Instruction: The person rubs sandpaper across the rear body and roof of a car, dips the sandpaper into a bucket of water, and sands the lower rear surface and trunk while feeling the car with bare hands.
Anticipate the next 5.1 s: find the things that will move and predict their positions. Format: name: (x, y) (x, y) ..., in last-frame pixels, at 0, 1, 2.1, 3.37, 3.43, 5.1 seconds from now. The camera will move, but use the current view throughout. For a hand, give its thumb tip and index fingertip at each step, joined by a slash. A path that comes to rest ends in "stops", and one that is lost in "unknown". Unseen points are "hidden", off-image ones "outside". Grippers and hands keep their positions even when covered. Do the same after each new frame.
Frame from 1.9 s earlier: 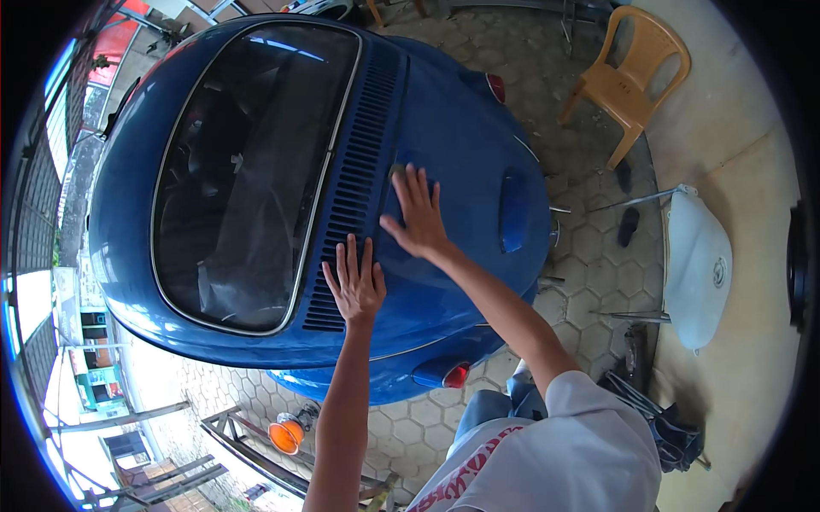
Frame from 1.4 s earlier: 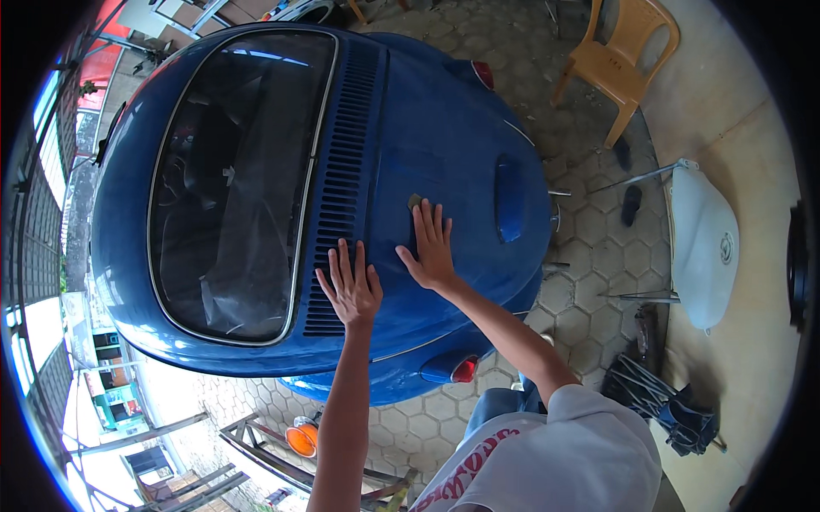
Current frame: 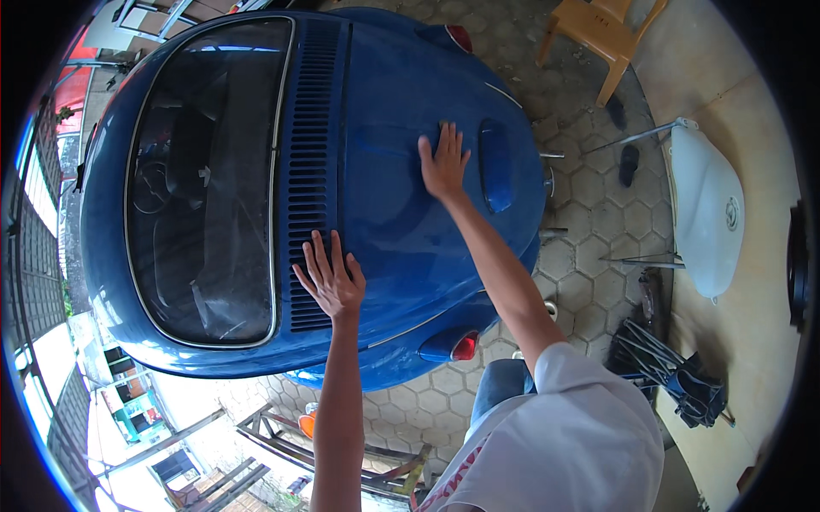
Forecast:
folded gray sandpaper: (445, 129) (448, 202) (427, 162) (380, 127) (373, 129) (435, 243)
right hand: (420, 138)/(447, 122) (425, 241)/(450, 205) (404, 210)/(420, 163) (371, 159)/(396, 125) (359, 174)/(380, 130) (422, 284)/(429, 239)

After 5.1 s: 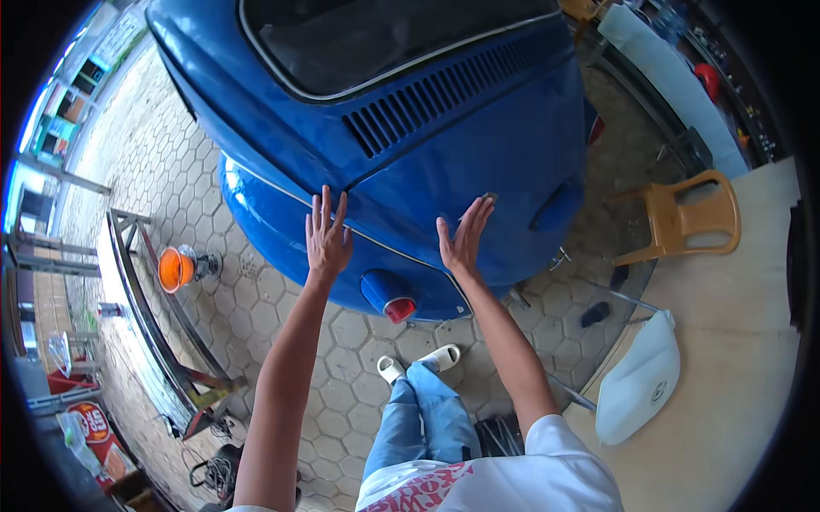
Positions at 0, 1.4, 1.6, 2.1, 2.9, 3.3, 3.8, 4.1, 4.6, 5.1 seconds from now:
folded gray sandpaper: (488, 200) (248, 54) (249, 66) (257, 72) (197, 18) (215, 56) (192, 36) (253, 80) (225, 66) (224, 69)
left hand: (346, 230)/(344, 192) (259, 98)/(252, 67) (295, 77)/(270, 53) (274, 114)/(251, 81) (226, 13)/(202, 12) (252, 52)/(222, 51) (235, 33)/(204, 39) (295, 95)/(261, 74) (264, 83)/(241, 52) (265, 75)/(237, 53)
right hand: (437, 220)/(476, 198) (303, 62)/(303, 33) (319, 62)/(316, 39) (317, 66)/(311, 47) (327, 66)/(320, 49) (327, 62)/(321, 47) (322, 64)/(317, 48) (327, 55)/(321, 40) stops

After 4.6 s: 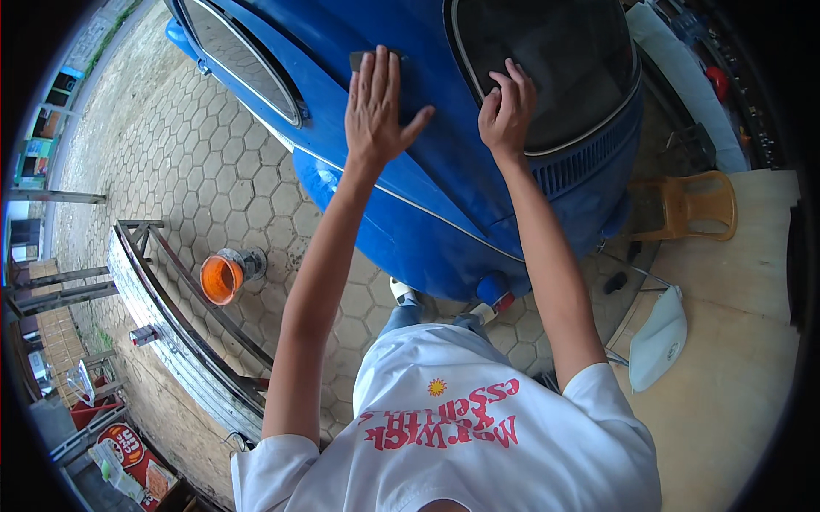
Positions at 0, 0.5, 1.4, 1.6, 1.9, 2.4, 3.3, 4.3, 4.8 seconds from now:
folded gray sandpaper: (365, 65) (361, 69) (275, 12) (323, 46) (376, 69) (363, 47) (389, 62) (432, 130) (398, 138)
left hand: (426, 100)/(389, 52) (430, 92)/(377, 50) outside (405, 50)/(336, 35) (443, 91)/(388, 54) (443, 74)/(381, 37) (468, 86)/(405, 51) (496, 140)/(443, 116) (465, 137)/(403, 131)
right hand: (496, 90)/(492, 73) (497, 91)/(495, 68) (494, 95)/(489, 77) (495, 93)/(489, 76) (501, 95)/(497, 79) (500, 91)/(496, 74) (537, 131)/(548, 102) stops

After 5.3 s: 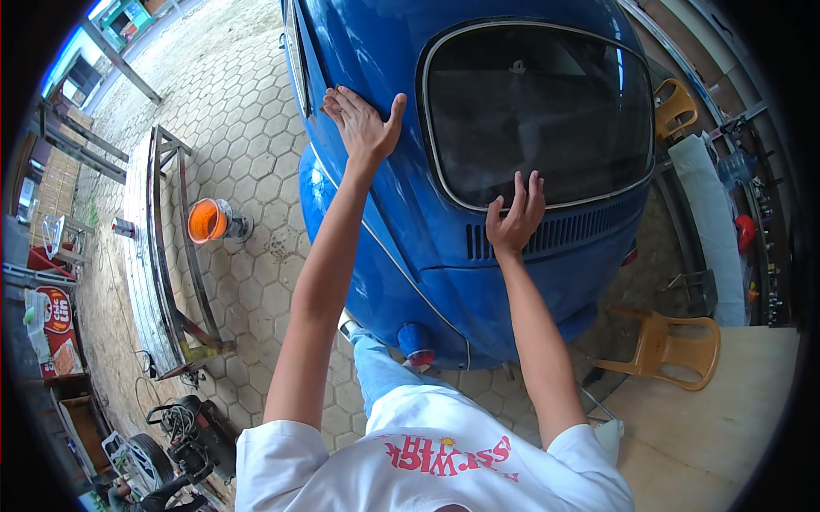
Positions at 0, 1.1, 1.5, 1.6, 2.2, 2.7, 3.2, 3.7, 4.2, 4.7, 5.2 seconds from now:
folded gray sandpaper: (337, 101) (392, 182) (345, 112) (332, 89) (350, 94) (419, 218) (373, 103) (393, 55) (420, 70) (447, 10) (466, 9)
left hand: (403, 104)/(339, 88) (447, 239)/(412, 207) (402, 119)/(356, 93) (386, 93)/(343, 74) (403, 110)/(360, 82) (461, 238)/(424, 200) (442, 121)/(389, 90) (453, 83)/(414, 46) (464, 119)/(443, 66) (484, 60)/(469, 14) unknown

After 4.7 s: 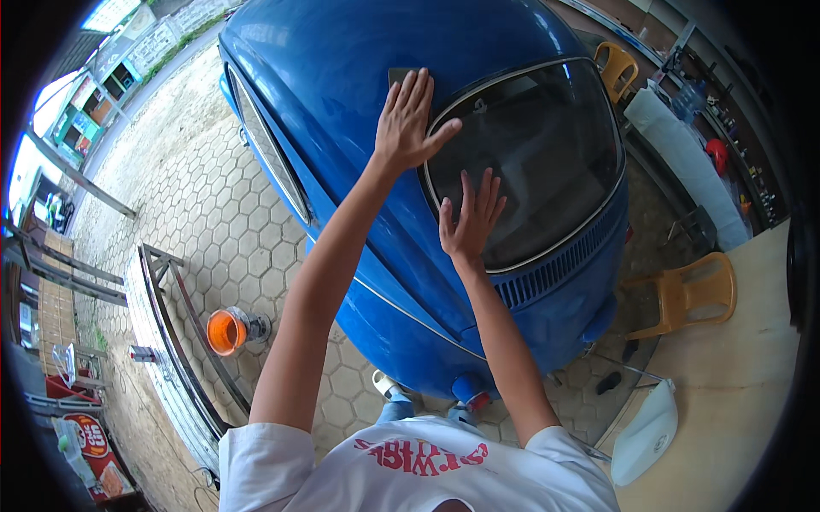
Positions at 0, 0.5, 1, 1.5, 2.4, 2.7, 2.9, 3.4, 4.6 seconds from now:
folded gray sandpaper: (402, 79) (419, 73) (436, 67) (379, 108) (324, 113) (297, 98) (299, 94) (333, 124) (416, 104)
right hand: (447, 200)/(465, 172) (444, 199)/(460, 170) (453, 200)/(469, 172) (461, 203)/(475, 175) (466, 203)/(481, 175) (464, 204)/(479, 176) (464, 204)/(479, 176) (458, 207)/(476, 178) (460, 160)/(457, 133)

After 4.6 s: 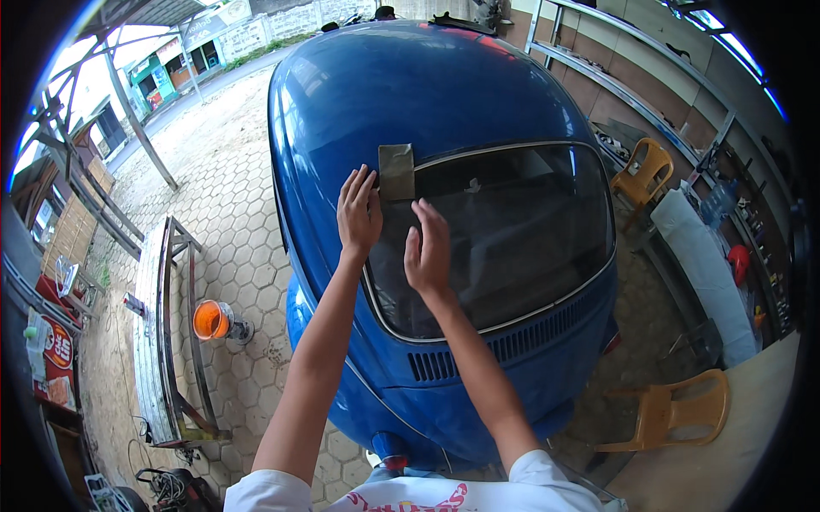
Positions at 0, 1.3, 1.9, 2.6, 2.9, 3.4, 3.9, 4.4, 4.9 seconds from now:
folded gray sandpaper: (396, 172) (409, 150) (490, 118) (428, 118) (497, 117) (406, 119) (400, 123) (504, 103) (489, 109)
left hand: (373, 191)/(373, 171) (367, 186)/(369, 167) (359, 189)/(344, 165) (334, 188)/(316, 173) (339, 189)/(320, 171) (339, 186)/(323, 170) (333, 191)/(315, 174) (325, 188)/(311, 171) (331, 192)/(313, 175)
right hand: (413, 230)/(416, 204) (380, 181)/(385, 148) (453, 115)/(482, 97) (384, 146)/(411, 103) (458, 120)/(490, 96) (379, 164)/(387, 112) (380, 137)/(409, 99) (450, 111)/(481, 85) (530, 109)/(561, 115)

